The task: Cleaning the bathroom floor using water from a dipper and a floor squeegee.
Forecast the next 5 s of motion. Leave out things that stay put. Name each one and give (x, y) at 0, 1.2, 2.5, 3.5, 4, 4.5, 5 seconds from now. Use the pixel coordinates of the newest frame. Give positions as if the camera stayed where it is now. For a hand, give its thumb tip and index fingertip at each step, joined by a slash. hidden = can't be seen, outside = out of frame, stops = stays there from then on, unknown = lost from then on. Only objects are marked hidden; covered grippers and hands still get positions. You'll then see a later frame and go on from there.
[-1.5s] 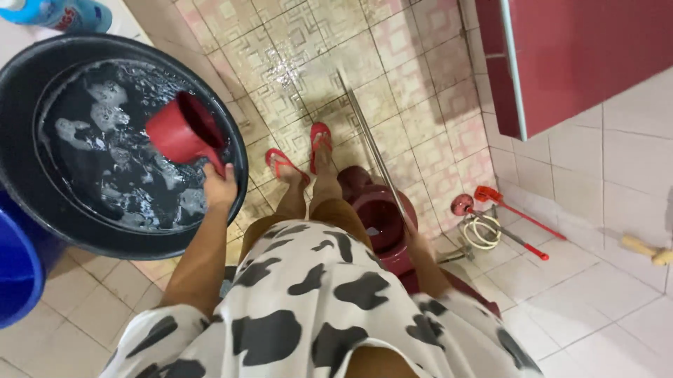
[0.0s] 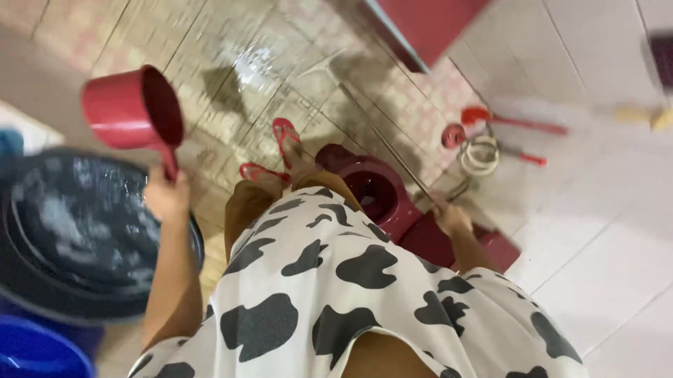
red plastic dipper: (134, 109) (241, 115) (350, 127) (374, 153) (376, 151) (370, 149) (343, 132)
long-handled floor squeegee: (381, 136) (359, 65) (419, 117) (432, 203) (457, 165) (429, 227) (372, 102)
left hand: (183, 170)/(169, 165) (237, 154)/(224, 151) (335, 153)/(324, 145) (355, 174)/(345, 163) (355, 175)/(347, 164) (347, 172)/(339, 162) (328, 163)/(318, 158)
right hand: (434, 205)/(433, 195) (390, 122)/(391, 109) (438, 189)/(437, 186) (420, 269)/(425, 258) (437, 204)/(437, 199) (413, 287)/(415, 279) (393, 175)/(388, 158)

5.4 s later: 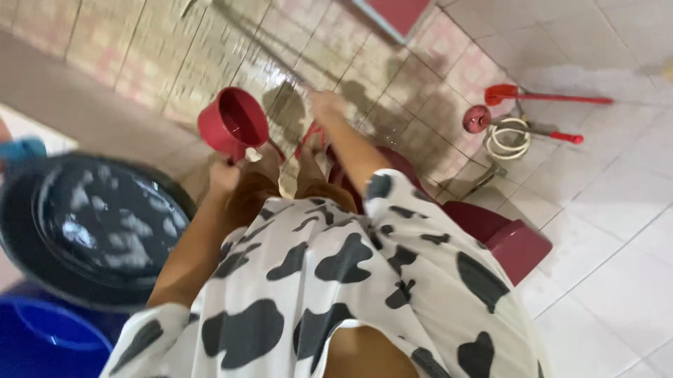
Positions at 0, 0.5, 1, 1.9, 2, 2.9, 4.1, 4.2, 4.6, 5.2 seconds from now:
red plastic dipper: (233, 123) (264, 132) (105, 194) (151, 227) (147, 227) (178, 160) (254, 124) (209, 145) (164, 173) (110, 270)
long-handled floor squeegee: (263, 48) (395, 147) (201, 122) (305, 233) (301, 226) (318, 212) (412, 146) (427, 150) (441, 213) (355, 151)
left hand: (247, 157)/(241, 156) (266, 168)/(262, 166) (153, 230)/(153, 233) (160, 254)/(165, 262) (160, 260)/(163, 267) (180, 194)/(181, 197) (272, 162)/(266, 154) (239, 177)/(224, 170) (194, 194)/(185, 195) (136, 256)/(135, 263)
right hand: (315, 94)/(314, 91) (456, 212)/(455, 200) (251, 152)/(243, 139) (348, 300)/(350, 283) (343, 296)/(346, 280) (336, 272)/(340, 259) (417, 205)/(413, 194) (426, 201)/(425, 190) (438, 271)/(440, 258) (381, 217)/(380, 204)

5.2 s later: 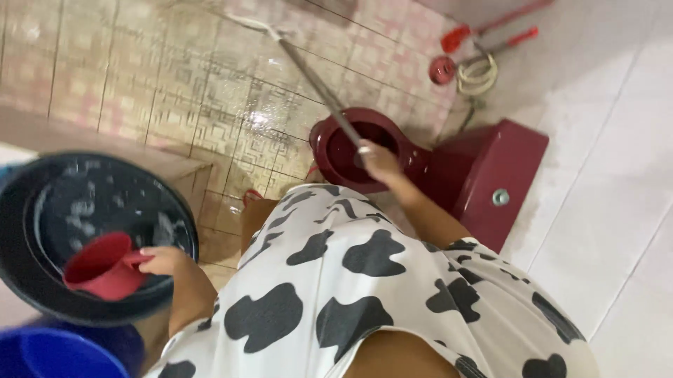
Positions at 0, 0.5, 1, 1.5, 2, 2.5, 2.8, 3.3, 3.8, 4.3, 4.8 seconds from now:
red plastic dipper: (105, 267) (86, 268) (153, 218) (115, 190) (285, 54) outside outside outside (314, 26) (289, 39) (356, 66)
long-handled floor squeegee: (319, 88) (199, 131) (216, 148) (244, 127) (329, 93) (369, 55) (370, 61) (386, 93) (415, 32) (425, 81) (434, 83)
left hand: (130, 247)/(131, 259) (142, 264)/(124, 270) (170, 245)/(173, 241) (139, 234)/(138, 233) (289, 88)/(276, 82) (273, 15)/(274, 22) (275, 11)/(265, 13) (387, 1)/outside (318, 43)/(316, 40) (280, 53)/(282, 53) (334, 75)/(334, 66)
right hand: (364, 149)/(360, 139) (247, 176)/(244, 159) (255, 188)/(256, 189) (279, 173)/(282, 174) (343, 144)/(349, 142) (362, 119)/(366, 119) (356, 121)/(360, 124) (363, 142)/(371, 147) (395, 92)/(399, 95) (422, 151)/(424, 138) (431, 146)/(428, 144)

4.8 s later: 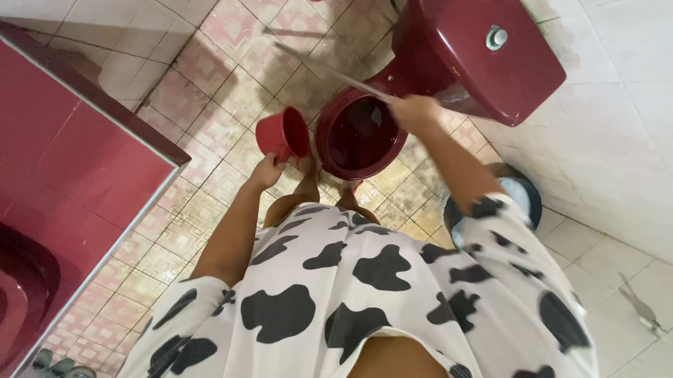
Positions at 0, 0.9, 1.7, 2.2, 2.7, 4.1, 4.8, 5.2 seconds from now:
red plastic dipper: (283, 134) (290, 122) (275, 148) (278, 150) (260, 162) (276, 134) (247, 141) (230, 181)
long-handled floor squeegee: (330, 70) (372, 72) (380, 77) (370, 63) (346, 40) (387, 82) (256, 78) (297, 101)
left hand: (284, 163)/(276, 154) (290, 151)/(286, 146) (281, 168)/(277, 161) (281, 172)/(278, 163) (266, 183)/(261, 175) (281, 155)/(275, 153) (262, 159)/(261, 159) (241, 188)/(244, 192)
right hand: (392, 107)/(389, 103) (436, 110)/(435, 107) (451, 120)/(449, 115) (421, 116)/(419, 106) (381, 86)/(377, 73) (448, 137)/(446, 126) (326, 108)/(318, 100) (371, 118)/(359, 112)

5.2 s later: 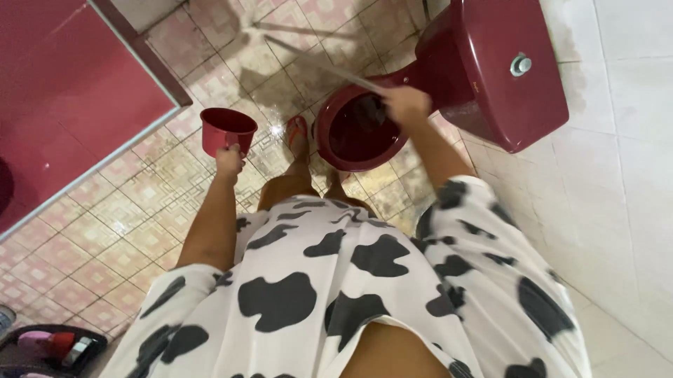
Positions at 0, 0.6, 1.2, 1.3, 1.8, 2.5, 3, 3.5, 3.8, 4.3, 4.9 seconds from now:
red plastic dipper: (228, 132) (236, 123) (231, 134) (234, 127) (260, 100) (190, 160) (235, 163) (226, 189) (228, 187) (235, 195) (289, 222)
long-handled floor squeegee: (321, 65) (403, 69) (367, 55) (390, 66) (382, 109) (249, 149) (292, 231) (329, 276) (270, 244) (303, 269) (359, 334)
left hand: (238, 142)/(241, 148) (241, 136)/(243, 140) (238, 145)/(237, 153) (240, 142)/(239, 150) (255, 123)/(250, 123) (188, 173)/(186, 176) (219, 176)/(215, 175) (211, 200)/(207, 197) (212, 199)/(209, 197) (221, 206)/(217, 204) (273, 228)/(269, 227)
right hand: (390, 102)/(379, 94) (461, 114)/(461, 114) (420, 111)/(416, 100) (444, 133)/(445, 125) (395, 149)/(394, 143) (260, 203)/(259, 189) (303, 292)/(310, 281) (340, 328)/(344, 318) (289, 280)/(287, 267) (325, 307)/(331, 306) (344, 371)/(349, 367)

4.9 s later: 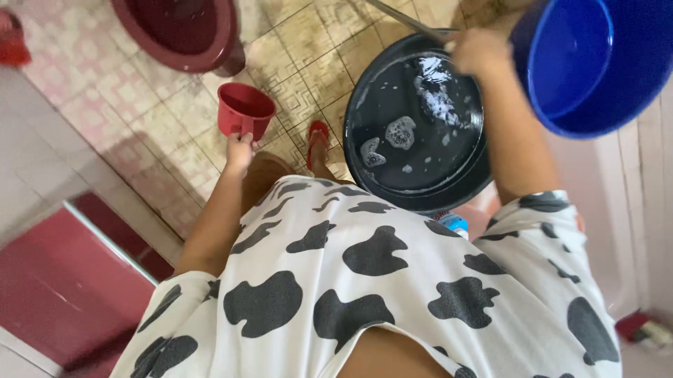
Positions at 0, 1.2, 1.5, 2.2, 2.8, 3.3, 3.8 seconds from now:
red plastic dipper: (245, 111) outside outside (432, 78) (443, 40) outside outside
long-handled floor squeegee: (405, 19) outside (404, 12) outside outside outside outside
left hand: (251, 131)/(253, 135) outside outside (397, 54)/(404, 58) outside outside outside
right hand: (456, 50)/(458, 40) (443, 31)/(447, 36) (377, 24)/(389, 33) outside outside/(314, 16) outside/(338, 6) outside

